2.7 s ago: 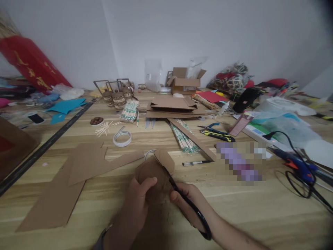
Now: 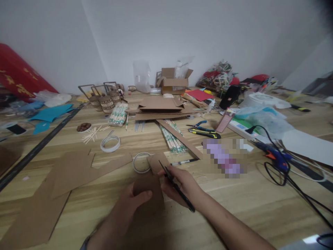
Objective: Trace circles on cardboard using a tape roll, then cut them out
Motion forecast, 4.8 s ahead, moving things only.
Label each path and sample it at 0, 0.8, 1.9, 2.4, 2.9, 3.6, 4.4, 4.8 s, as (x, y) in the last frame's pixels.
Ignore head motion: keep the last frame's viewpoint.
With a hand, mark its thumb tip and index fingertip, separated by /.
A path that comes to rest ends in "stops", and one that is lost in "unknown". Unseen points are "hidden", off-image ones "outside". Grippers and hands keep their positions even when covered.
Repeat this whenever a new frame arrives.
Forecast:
black scissors: (175, 185) (176, 184) (168, 192) (168, 194) (170, 199) stops
small brown cardboard piece: (149, 193) (140, 185) (140, 185) (140, 186) (141, 190) (142, 191) stops
left hand: (153, 191)/(154, 183) (144, 181)/(145, 173) (147, 177)/(145, 173) (147, 178)/(146, 175) (146, 179)/(145, 175) (148, 181)/(146, 177) stops
right hand: (162, 185)/(158, 178) (158, 189)/(158, 179) (150, 200)/(158, 190) (149, 201)/(158, 193) (148, 206)/(153, 195) (151, 202)/(157, 197) (152, 200)/(161, 201) (153, 199)/(164, 201)

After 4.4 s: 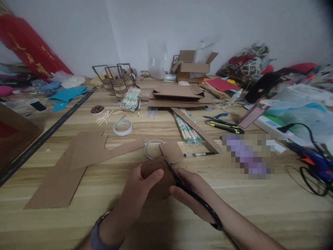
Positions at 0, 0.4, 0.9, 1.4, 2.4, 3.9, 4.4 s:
black scissors: (188, 191) (188, 191) (188, 194) (188, 194) (189, 196) stops
small brown cardboard piece: (158, 178) (158, 179) (156, 181) (156, 181) (156, 184) stops
left hand: (165, 170)/(160, 164) (166, 170)/(162, 165) (164, 170)/(160, 166) (163, 171)/(161, 169) (165, 173)/(164, 169) stops
right hand: (167, 188)/(176, 190) (168, 187)/(179, 191) (167, 195)/(175, 190) (168, 197)/(178, 199) (167, 198)/(180, 202) (165, 201)/(182, 204) (165, 198)/(182, 204)

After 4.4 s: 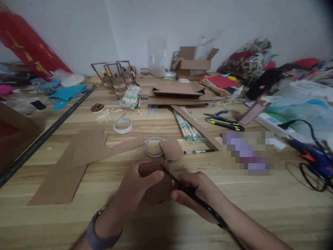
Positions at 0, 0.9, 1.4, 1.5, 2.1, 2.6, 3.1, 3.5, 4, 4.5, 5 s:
right hand: (165, 194)/(182, 199) (173, 204)/(180, 197) (178, 194)/(177, 196) (179, 195)/(178, 196) (173, 198)/(182, 196) (171, 199)/(182, 195) (175, 196)/(182, 197) stops

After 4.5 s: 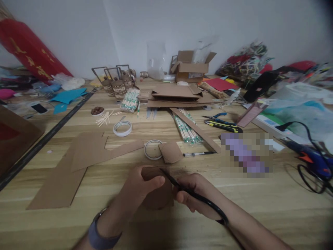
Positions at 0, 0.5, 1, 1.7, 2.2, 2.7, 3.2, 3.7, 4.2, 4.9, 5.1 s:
left hand: (166, 179)/(164, 174) (165, 179)/(164, 173) (164, 176)/(162, 172) (167, 180)/(167, 175) (167, 181)/(168, 176) (165, 175)/(162, 171) (163, 174)/(160, 170) (163, 175)/(161, 171) (166, 181)/(163, 181) stops
right hand: (175, 197)/(182, 203) (174, 198)/(183, 202) (170, 195)/(181, 199) (173, 199)/(184, 203) (174, 201)/(186, 205) (171, 200)/(182, 200) (172, 200)/(182, 200) (174, 205)/(179, 200) (184, 206)/(177, 200) (186, 210)/(179, 201) (184, 213)/(178, 201)

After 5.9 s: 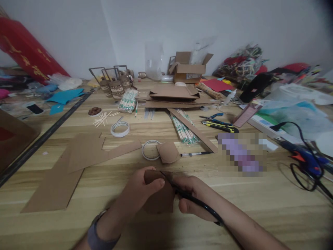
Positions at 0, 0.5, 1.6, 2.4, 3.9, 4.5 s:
right hand: (178, 210)/(177, 202) (174, 210)/(180, 203) (179, 210)/(182, 204) (171, 215)/(179, 205) (171, 214)/(180, 209) (173, 216)/(180, 210)

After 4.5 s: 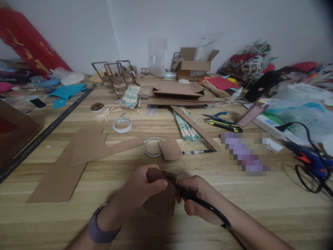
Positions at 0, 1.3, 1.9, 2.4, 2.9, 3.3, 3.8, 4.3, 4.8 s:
black scissors: (190, 196) (189, 196) (188, 190) (189, 188) stops
small brown cardboard piece: (160, 191) (159, 191) (159, 172) (159, 174) (159, 175) stops
left hand: (168, 183)/(161, 184) (168, 184)/(160, 184) (167, 168)/(166, 164) (169, 170)/(167, 166) stops
right hand: (176, 212)/(182, 206) (173, 208)/(183, 205) (174, 197)/(179, 189) (185, 197)/(179, 192) (184, 196)/(179, 193) (180, 197)/(180, 192) (184, 195)/(182, 194) (183, 194)/(184, 196) (183, 193)/(183, 197)

